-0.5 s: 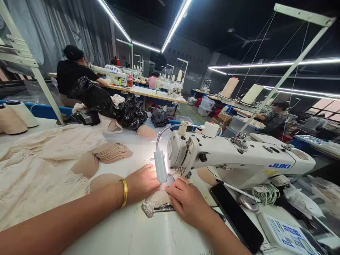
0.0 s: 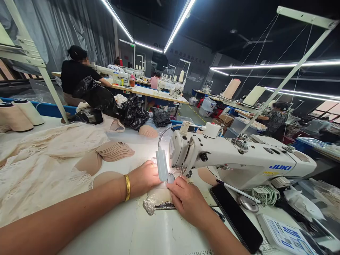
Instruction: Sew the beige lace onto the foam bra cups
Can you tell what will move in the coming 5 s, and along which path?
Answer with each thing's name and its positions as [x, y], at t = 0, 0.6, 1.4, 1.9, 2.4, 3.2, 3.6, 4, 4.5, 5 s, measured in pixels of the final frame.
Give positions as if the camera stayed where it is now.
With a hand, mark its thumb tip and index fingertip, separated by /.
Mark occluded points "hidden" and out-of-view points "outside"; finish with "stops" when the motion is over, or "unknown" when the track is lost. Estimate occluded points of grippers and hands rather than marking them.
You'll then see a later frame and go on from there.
foam bra cup with beige lace: [159, 181] [153, 195] outside [140, 250] [145, 247] [160, 219] [165, 211] [165, 209] [164, 206] [163, 200]
left hand: [160, 178]/[163, 183] [145, 202]/[157, 198] outside/[147, 225] [127, 226]/[142, 213] [142, 229]/[154, 215] [143, 220]/[145, 227] [141, 213]/[153, 217] [143, 208]/[153, 214] [144, 200]/[152, 205] [143, 197]/[152, 200]
right hand: [174, 192]/[167, 192] [159, 196]/[160, 185] [164, 245]/[160, 205] [154, 245]/[164, 207] [158, 242]/[169, 208] [171, 193]/[163, 200] [177, 190]/[166, 192] [178, 189]/[166, 189] [180, 189]/[168, 186] [180, 192]/[171, 198]

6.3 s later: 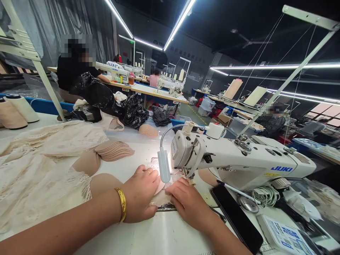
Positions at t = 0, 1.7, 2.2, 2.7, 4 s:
foam bra cup with beige lace: [160, 191] [164, 186] [164, 186] [163, 185] [159, 170]
left hand: [154, 206]/[151, 195] [155, 184]/[156, 189] unknown
right hand: [171, 196]/[166, 196] [179, 187]/[174, 184] [183, 182]/[179, 181] [183, 181]/[179, 181] [175, 189]/[169, 186]

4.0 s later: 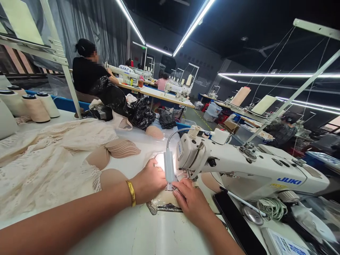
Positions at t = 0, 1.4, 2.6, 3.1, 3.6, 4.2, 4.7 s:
foam bra cup with beige lace: [163, 170] [158, 160] stops
beige lace piece: hidden outside [110, 252] outside [146, 203] [142, 187] [142, 188]
beige foam bra cup: hidden [99, 190] [114, 197] outside [138, 188] [155, 193] [158, 195]
left hand: [158, 180]/[162, 185] [82, 230]/[58, 245] [105, 191]/[101, 183] [129, 253]/[152, 194] [128, 186]/[115, 194] [147, 192]/[145, 203] [154, 193]/[152, 202]
right hand: [176, 190]/[170, 186] [97, 220]/[108, 220] [157, 189]/[146, 199] [122, 247]/[126, 242] [164, 199]/[152, 199] [173, 197]/[159, 198] [177, 197]/[166, 203]

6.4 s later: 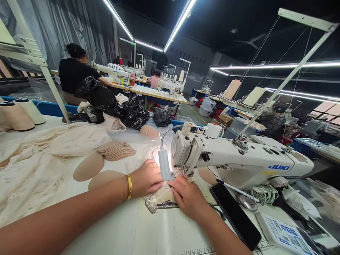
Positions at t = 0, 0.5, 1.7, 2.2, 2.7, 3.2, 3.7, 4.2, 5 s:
beige lace piece: [151, 177] [156, 185] [144, 244] [138, 251] outside outside outside outside [143, 253]
beige foam bra cup: [161, 185] [157, 187] [152, 241] [154, 246] outside outside outside outside outside
left hand: [160, 182]/[161, 183] [148, 184]/[157, 185] [93, 240]/[97, 219] [112, 248]/[114, 231] outside/[123, 247] outside/[126, 241] outside [116, 246]/[129, 249] outside
right hand: [175, 188]/[168, 187] [166, 191]/[162, 187] [164, 247]/[166, 215] [173, 254]/[181, 220] unknown

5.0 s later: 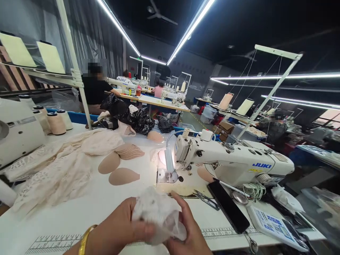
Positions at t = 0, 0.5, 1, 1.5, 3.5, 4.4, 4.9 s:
beige lace piece: [157, 212] [170, 201] [173, 196] [174, 195] [173, 179] [172, 183] [172, 182]
beige foam bra cup: [158, 221] [169, 188] [173, 186] [173, 185] [173, 179] [172, 185] [172, 184]
left hand: [159, 227]/[159, 228] [158, 198]/[157, 199] [157, 193]/[158, 195] [159, 192]/[158, 193] [166, 179]/[167, 185] [164, 193]/[162, 192] [161, 181]/[165, 186]
right hand: [162, 233]/[170, 194] [180, 183]/[170, 187] [178, 182]/[171, 183] [182, 181]/[174, 182] [185, 178]/[180, 178] [184, 184]/[175, 181] [183, 184]/[174, 179]

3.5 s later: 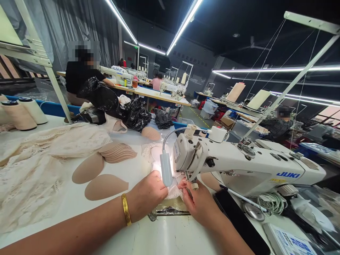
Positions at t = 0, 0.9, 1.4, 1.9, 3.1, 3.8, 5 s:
beige foam bra cup: [171, 190] [169, 198] [169, 197] [169, 196] [168, 194] [167, 189] [166, 189]
left hand: [162, 189]/[163, 198] [158, 210]/[156, 210] [155, 193]/[159, 202] [153, 191]/[158, 200] [154, 193]/[158, 200] [157, 188]/[161, 195] [160, 190]/[166, 193]
right hand: [186, 189]/[179, 189] [185, 195]/[174, 191] [184, 195]/[172, 189] [183, 195]/[171, 186] [183, 195]/[175, 196] [180, 197]/[171, 197] [179, 194]/[170, 193]

